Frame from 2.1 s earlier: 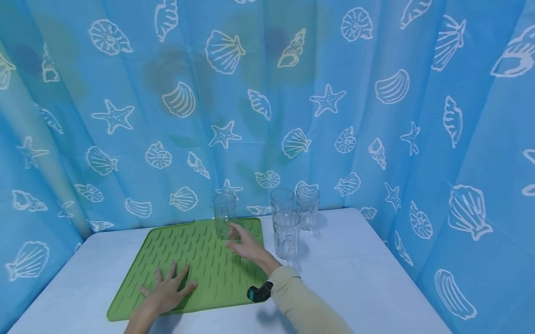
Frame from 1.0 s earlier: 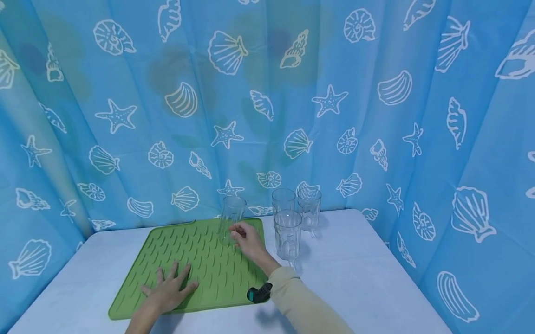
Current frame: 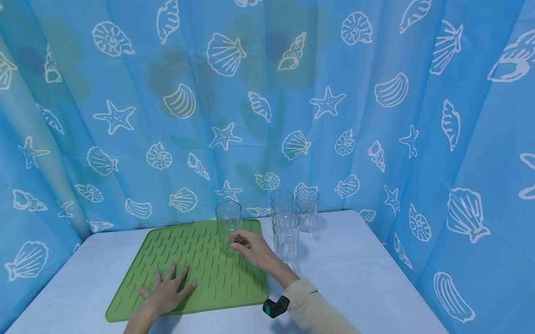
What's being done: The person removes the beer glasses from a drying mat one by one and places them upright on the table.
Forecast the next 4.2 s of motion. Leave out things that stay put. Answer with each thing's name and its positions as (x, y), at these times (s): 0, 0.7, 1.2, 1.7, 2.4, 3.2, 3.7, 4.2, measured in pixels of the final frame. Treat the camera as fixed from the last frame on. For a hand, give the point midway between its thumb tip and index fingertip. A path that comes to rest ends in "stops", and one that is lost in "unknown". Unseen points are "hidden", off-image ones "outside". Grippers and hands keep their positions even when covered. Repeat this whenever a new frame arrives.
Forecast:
clear glass beer mug with handle: (229, 225) (242, 231) (244, 233) (253, 226) (256, 221) (258, 212) stops
right hand: (236, 240) (245, 246) (249, 250) (258, 243) (262, 239) (268, 229) (267, 227) (270, 224)

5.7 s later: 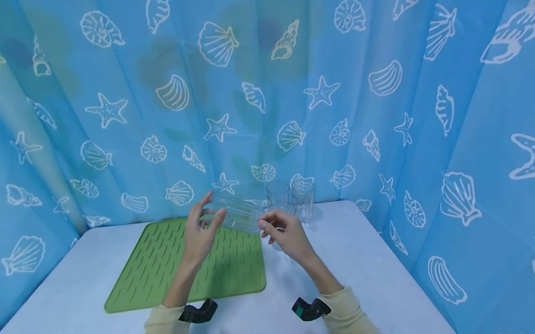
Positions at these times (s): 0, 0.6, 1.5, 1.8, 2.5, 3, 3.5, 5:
clear glass beer mug with handle: (236, 212) (231, 218) (233, 224) (234, 222) (256, 214) (283, 206) (311, 198) (309, 228)
left hand: (225, 199) (228, 198) (237, 202) (236, 202) (219, 218) (203, 238) (197, 256) (198, 259)
right hand: (264, 221) (254, 227) (246, 240) (247, 240) (272, 231) (297, 223) (322, 215) (321, 239)

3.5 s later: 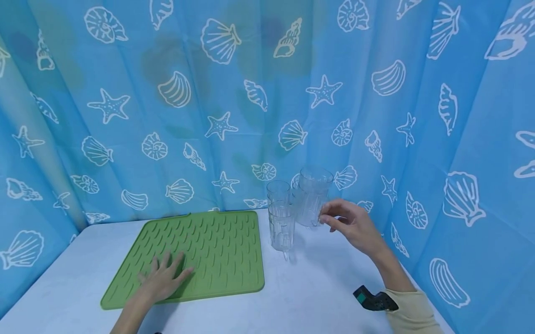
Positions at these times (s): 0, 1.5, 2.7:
clear glass beer mug with handle: (312, 197) (310, 228) hidden
right hand: (323, 214) (322, 240) unknown

